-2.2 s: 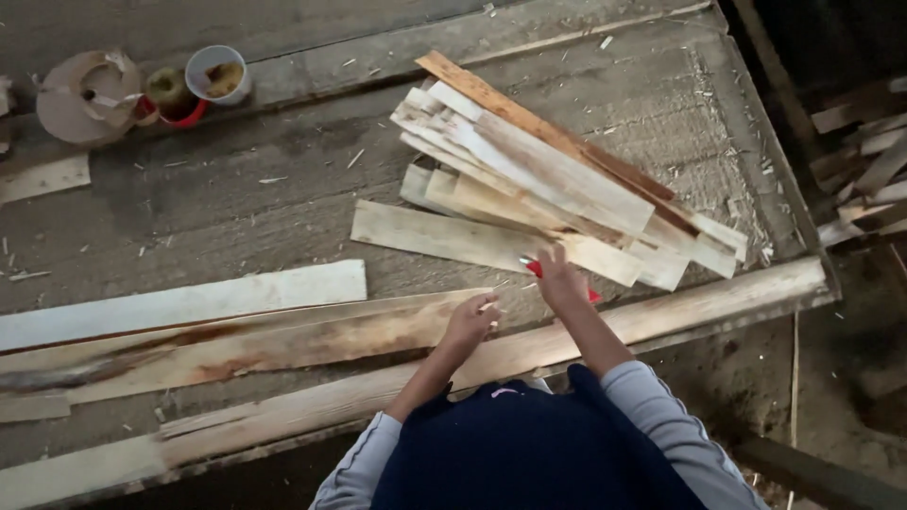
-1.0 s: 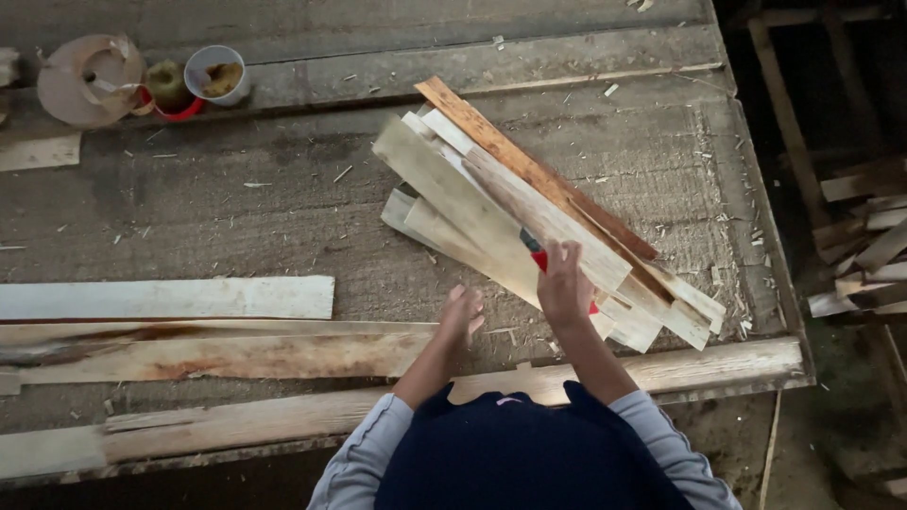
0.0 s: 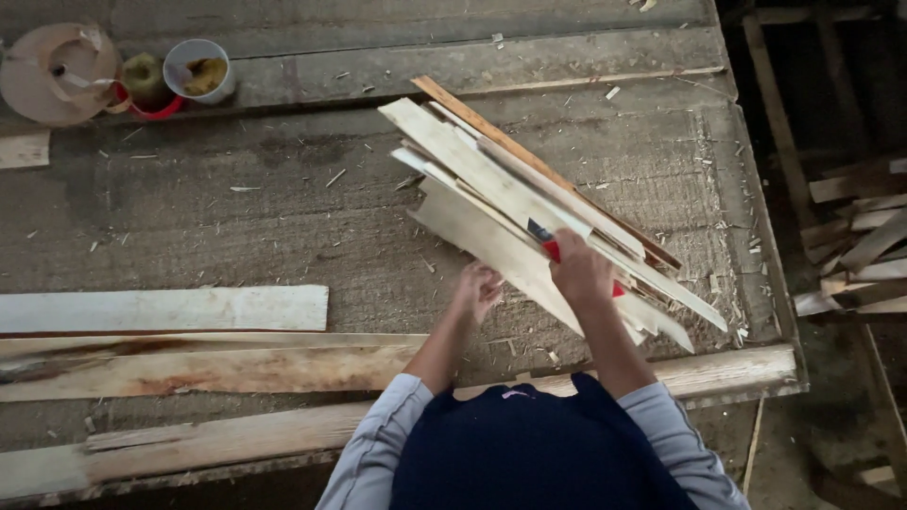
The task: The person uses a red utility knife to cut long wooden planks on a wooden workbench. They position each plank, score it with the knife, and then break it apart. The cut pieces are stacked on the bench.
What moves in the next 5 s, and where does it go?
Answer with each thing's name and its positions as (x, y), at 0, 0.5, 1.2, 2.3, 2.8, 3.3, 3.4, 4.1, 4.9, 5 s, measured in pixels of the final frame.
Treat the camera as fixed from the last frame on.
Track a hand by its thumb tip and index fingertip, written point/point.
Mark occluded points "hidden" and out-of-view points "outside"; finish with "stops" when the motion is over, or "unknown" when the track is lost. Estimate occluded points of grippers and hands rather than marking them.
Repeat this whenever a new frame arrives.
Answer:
red utility knife: (571, 259) (575, 255) (572, 275) (593, 259) (560, 291) (583, 253) (579, 259) (609, 223) (559, 260) (546, 270)
short pale veneer strip: (485, 176) (489, 166) (538, 146) (584, 100) stops
bunch of short veneer strips: (546, 220) (549, 213) (560, 209) (572, 182) (566, 189) (575, 183) (577, 182) (578, 165) (565, 192) (563, 200)
orange-brown veneer strip: hidden hidden hidden hidden hidden (524, 207) (524, 207) (546, 190) (490, 244) (488, 250)
left hand: (490, 275)/(487, 263) (501, 246)/(505, 238) (517, 219)/(511, 189) (524, 261)/(524, 253) (518, 275)/(529, 244) (504, 277)/(507, 260) (505, 279)/(511, 262) (500, 285)/(511, 269) (508, 306)/(509, 295) (509, 311)/(508, 297)
right hand: (555, 265)/(561, 246) (562, 257)/(566, 236) (560, 268)/(561, 258) (590, 267)/(576, 247) (552, 294)/(542, 279) (561, 258)/(572, 232) (567, 269)/(563, 235) (589, 212)/(604, 221) (544, 269)/(546, 260) (534, 275)/(537, 267)

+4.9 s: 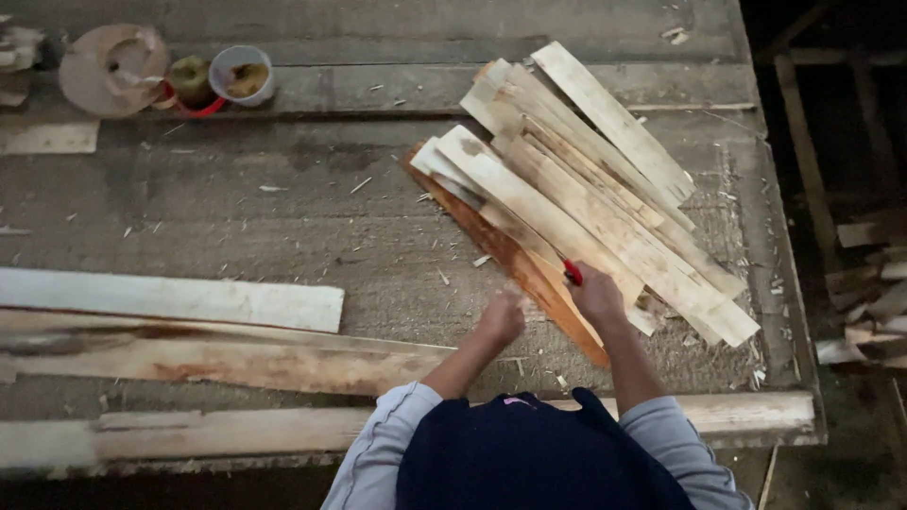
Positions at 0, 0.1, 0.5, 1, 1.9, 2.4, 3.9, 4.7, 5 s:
red utility knife: (578, 279) (564, 288) (463, 331) (389, 349) (257, 343) (102, 358) (119, 438) (135, 440) (158, 429)
narrow wooden guide strip: (7, 371) (7, 371) (7, 371) (7, 371) (7, 371) (7, 371) outside outside (36, 373)
bunch of short veneer strips: (588, 213) (577, 228) outside stops
orange-brown veneer strip: (510, 258) (502, 268) (68, 359) stops
long rust-stained veneer strip: (163, 329) (163, 329) (163, 329) (138, 326) (120, 333) (85, 322) stops
left hand: (523, 321)/(525, 310) (523, 326)/(524, 312) (502, 385)/(494, 377) (422, 413)/(421, 406) (214, 399)/(221, 403) (70, 401)/(87, 400) (91, 402)/(108, 387) (74, 411)/(97, 389) (98, 436)/(109, 420)
right hand: (563, 287)/(565, 278) (552, 292)/(555, 284) (452, 340)/(449, 323) (372, 369)/(382, 349) (241, 361)/(258, 350) (93, 375)/(102, 361) (98, 445)/(115, 434) (109, 439)/(133, 430) (136, 437)/(167, 417)

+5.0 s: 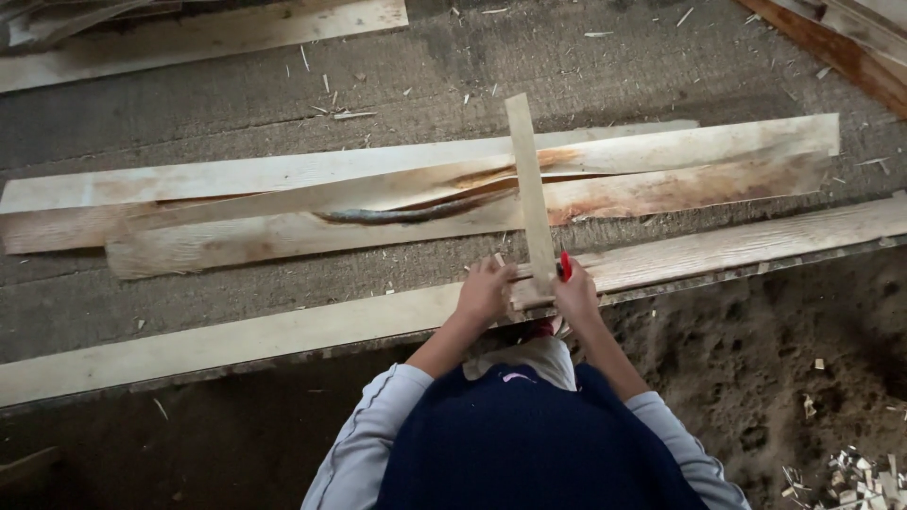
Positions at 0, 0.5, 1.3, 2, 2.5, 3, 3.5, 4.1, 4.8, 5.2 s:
red utility knife: (565, 272) (539, 294) (552, 294) (537, 290) (530, 286) (523, 291) (522, 295) (538, 333) (523, 289) (524, 304)
narrow wooden guide strip: (531, 195) (506, 221) (491, 214) (495, 211) (490, 207) stops
left hand: (505, 290)/(514, 272) (497, 273)/(499, 262) (499, 280)/(488, 248) (508, 286)/(512, 276) (510, 303)/(508, 277) (509, 301)/(510, 279) (506, 299)/(508, 278) (503, 312)/(502, 280) stops
right hand: (553, 279)/(559, 264) (524, 294)/(531, 279) (537, 294)/(545, 280) (531, 299)/(538, 288) (521, 293)/(535, 291) (509, 287)/(526, 292) (511, 302)/(524, 304) (523, 339)/(538, 345) (512, 287)/(525, 288) (514, 307)/(526, 308)

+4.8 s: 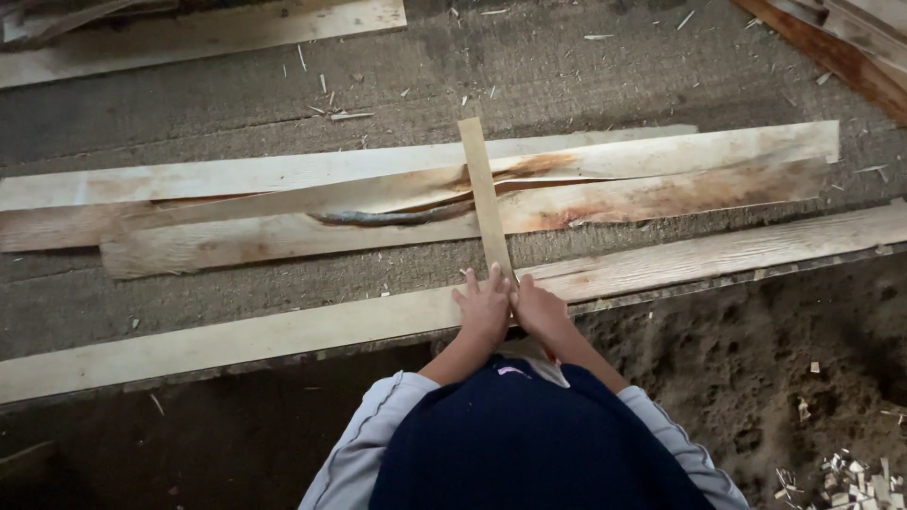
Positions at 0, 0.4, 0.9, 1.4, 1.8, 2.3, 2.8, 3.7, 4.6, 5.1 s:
red utility knife: (520, 293) (521, 308) (523, 302) (524, 295) (519, 296) (526, 321) (526, 308) (520, 303) (530, 305) (541, 274)
narrow wooden guide strip: (488, 211) (485, 212) (484, 213) (487, 210) (486, 212) (483, 211) (486, 210) (484, 209) (486, 213) (504, 194)
left hand: (505, 310)/(505, 281) (505, 311)/(505, 283) (509, 315)/(501, 284) (506, 308)/(505, 283) (507, 311)/(506, 282) (505, 311)/(501, 283) (509, 314)/(503, 283) (507, 307)/(505, 282) (499, 300)/(500, 289) (510, 250)/(504, 243)
right hand: (509, 291)/(522, 293) (511, 312)/(523, 313) (526, 334)/(534, 337) (509, 290)/(520, 291) (509, 302)/(522, 297) (520, 328)/(528, 334) (518, 310)/(527, 316) (511, 308)/(524, 308) (514, 310)/(528, 311) (511, 265)/(522, 259)

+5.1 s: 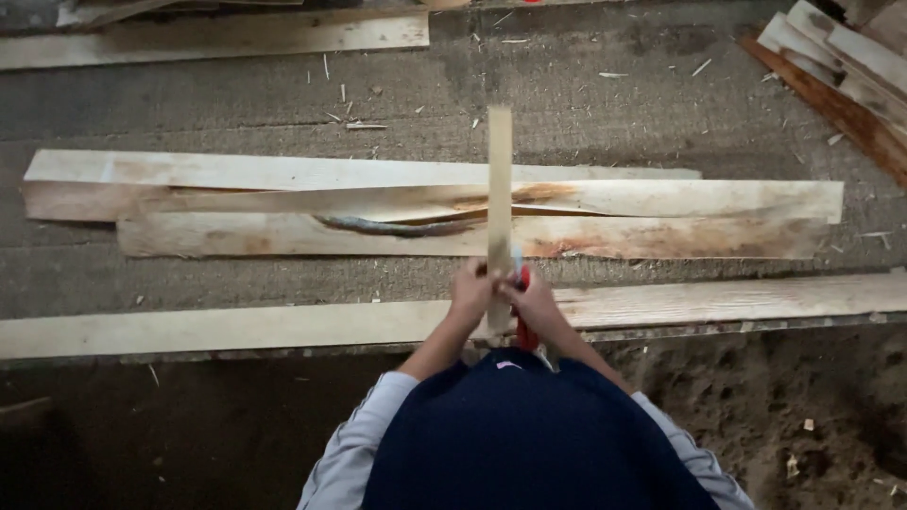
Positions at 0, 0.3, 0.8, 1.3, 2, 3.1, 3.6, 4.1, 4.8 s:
red utility knife: (524, 297) (562, 281) (566, 265) (566, 265) (566, 265) (566, 265) (566, 265) (566, 265) (558, 294)
narrow wooden guide strip: (499, 215) (477, 172) (472, 161) stops
long pinkish wooden plank: (737, 300) (737, 300) (754, 310) (773, 319) (779, 339) (772, 329) (751, 336) (746, 330) (759, 310)
left hand: (498, 270)/(493, 263) (481, 244)/(471, 234) (486, 312)/(487, 307) (503, 301)/(505, 306) (511, 307)/(501, 317) (484, 299)/(481, 296) (487, 352)/(485, 350) (475, 304)/(471, 296) (497, 308)/(499, 302)
right hand: (496, 286)/(507, 281) (542, 272)/(546, 271) (528, 303)/(540, 290) (530, 288)/(542, 285) (529, 296)/(539, 290) (526, 301)/(539, 288) (494, 295)/(490, 283) (479, 293)/(479, 281) (538, 301)/(538, 283)

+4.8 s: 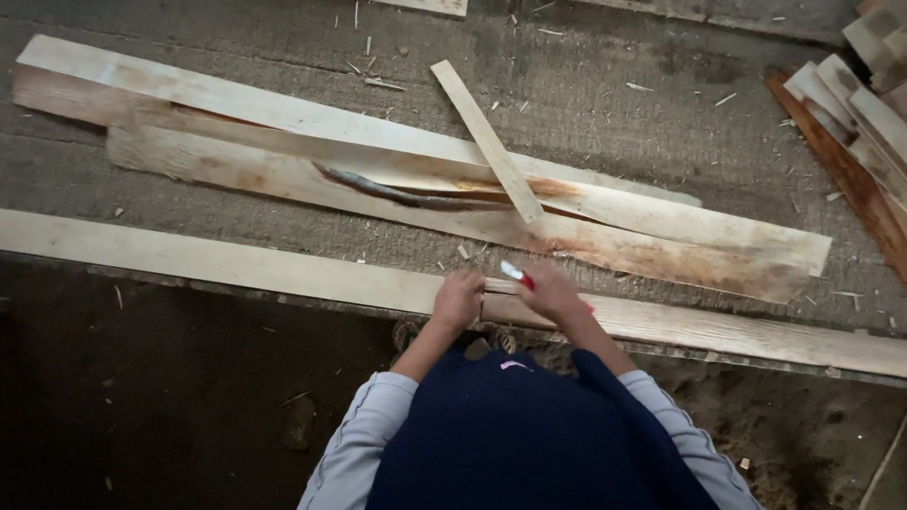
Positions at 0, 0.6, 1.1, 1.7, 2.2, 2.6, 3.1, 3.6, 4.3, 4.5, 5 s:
red utility knife: (541, 289) (538, 298) (550, 271) (527, 281) (522, 281) (519, 277) (506, 281) (512, 287) (534, 287) (542, 290) (527, 285)
long pinkish wooden plank: (730, 333) (727, 336) (730, 332) (726, 333) (736, 349) (581, 313) (573, 314) (572, 315) (578, 316) stops
left hand: (479, 291)/(482, 286) (479, 299)/(483, 287) (504, 324)/(512, 299) (507, 311)/(509, 302) (511, 324)/(506, 293) (533, 312)/(512, 288) (541, 313)/(511, 294) (534, 317)/(513, 291) (541, 321)/(515, 291) stops
right hand: (520, 292)/(524, 274) (513, 302)/(519, 285) (538, 277)/(544, 271) (524, 292)/(526, 279) (522, 297)/(526, 289) (509, 282)/(518, 280) (500, 292)/(511, 284) (509, 293)/(519, 285) (536, 293)/(545, 287) (544, 298)/(548, 291) (519, 293)/(528, 283)

